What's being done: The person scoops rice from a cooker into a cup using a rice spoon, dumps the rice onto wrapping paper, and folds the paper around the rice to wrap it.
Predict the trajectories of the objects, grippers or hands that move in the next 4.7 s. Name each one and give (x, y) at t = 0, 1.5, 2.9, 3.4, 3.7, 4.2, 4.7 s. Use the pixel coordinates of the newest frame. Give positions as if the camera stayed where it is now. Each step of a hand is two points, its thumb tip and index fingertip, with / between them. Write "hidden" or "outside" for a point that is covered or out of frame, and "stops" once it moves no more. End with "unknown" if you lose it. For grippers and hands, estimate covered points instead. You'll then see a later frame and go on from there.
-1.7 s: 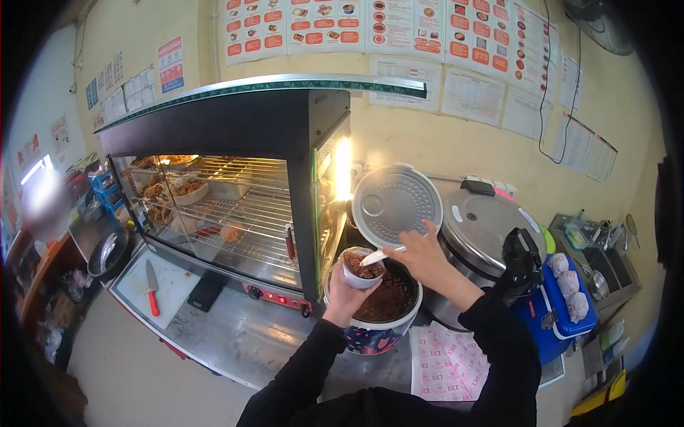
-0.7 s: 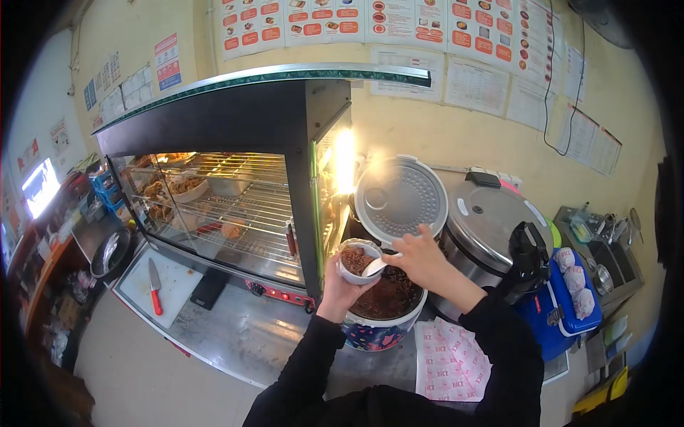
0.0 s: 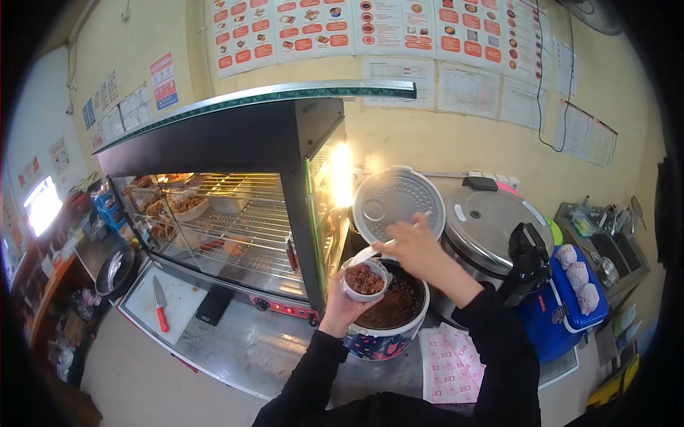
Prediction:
small white plastic cup: (364, 282) (307, 324) (366, 293) (356, 293) (358, 297) (316, 318) (317, 324)
white rice spoon: (369, 252) (373, 302) (377, 286) (389, 281) (376, 286) (389, 294) (383, 318)
portion of red rice: (364, 280) (307, 323) (365, 292) (356, 291) (357, 296) (316, 317) (317, 323)
left hand: (342, 270)/(365, 263) (284, 320)/(302, 308) (341, 285)/(365, 276) (335, 285)/(360, 276) (333, 291)/(357, 279) (291, 313)/(313, 301) (291, 320)/(314, 309)
right hand: (398, 250)/(379, 247) (377, 301)/(374, 300) (404, 290)/(383, 284) (420, 290)/(396, 281) (410, 286)/(386, 280) (394, 294)/(391, 294) (388, 320)/(378, 320)

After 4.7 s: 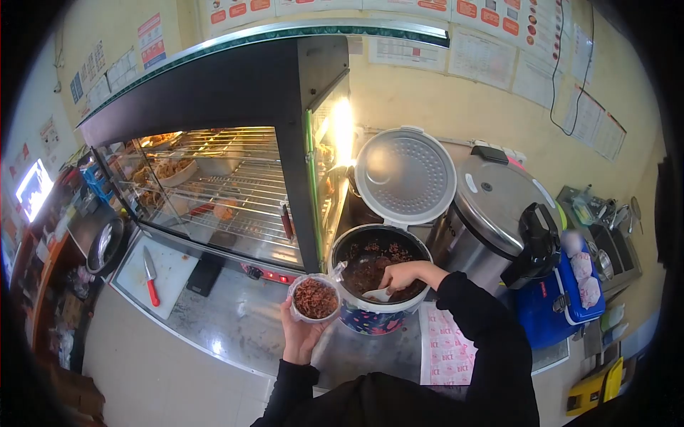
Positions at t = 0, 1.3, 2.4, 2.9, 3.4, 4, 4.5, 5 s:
small white plastic cup: (315, 300) (361, 260) (358, 262) (358, 257) (351, 252) (346, 252) (342, 273) (430, 369)
white rice spoon: (385, 291) (373, 253) (365, 247) (379, 231) (369, 244) (388, 238) (398, 267) (395, 268)
portion of red rice: (315, 299) (359, 259) (359, 262) (360, 254) (350, 250) (347, 248) (343, 272) (433, 369)
left hand: (287, 297)/(312, 282) (340, 251)/(359, 240) (331, 251)/(353, 236) (331, 250)/(351, 235) (328, 247)/(344, 231) (320, 250)/(339, 231) (312, 266)/(337, 250) (412, 341)/(429, 345)
right hand: (390, 295)/(378, 294) (382, 256)/(389, 271) (381, 245)/(384, 257) (393, 235)/(392, 251) (384, 246)/(386, 257) (400, 242)/(402, 253) (400, 266)/(407, 263) (454, 342)/(432, 341)

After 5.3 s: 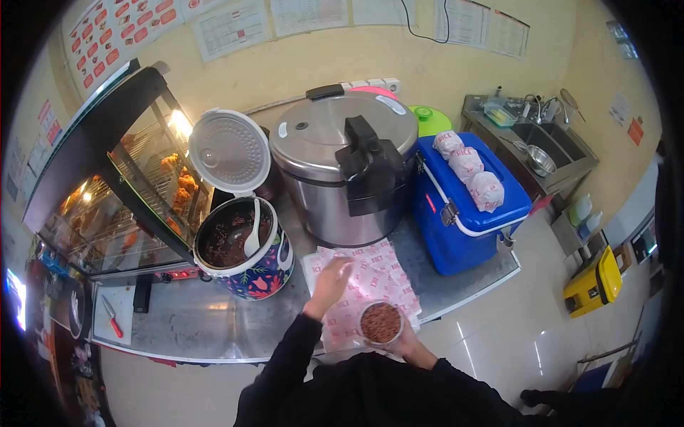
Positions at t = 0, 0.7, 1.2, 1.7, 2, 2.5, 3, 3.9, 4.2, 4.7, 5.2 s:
small white plastic cup: (382, 323) (396, 274) (354, 285) (386, 259) (413, 253) stops
pink-printed wrapping paper sheet: (361, 291) (361, 291) (361, 291) (361, 291) (361, 291) (358, 298) (363, 301) (365, 309) (360, 302) (359, 296) (357, 295)
portion of red rice: (381, 322) (399, 272) (378, 284) (358, 295) (358, 295) (358, 295) (358, 295) hidden hidden hidden hidden
left hand: (350, 271)/(352, 267) (355, 321)/(341, 296) (351, 330)/(335, 301) (350, 333)/(335, 304) (346, 337)/(331, 308) (345, 280)/(338, 259) (358, 297)/(357, 289) (357, 312)/(355, 302) (355, 291)/(355, 283) (342, 315)/(342, 302) (341, 296)/(339, 287)
right hand: (394, 306)/(370, 309) (408, 266)/(396, 258) (355, 300)/(355, 270) (382, 265)/(391, 244) (388, 264)/(389, 243) (385, 272)/(374, 258) (390, 279)/(384, 272) (397, 294)/(388, 293) (371, 316)/(359, 301) (386, 306)/(376, 299) (375, 294)/(372, 283)

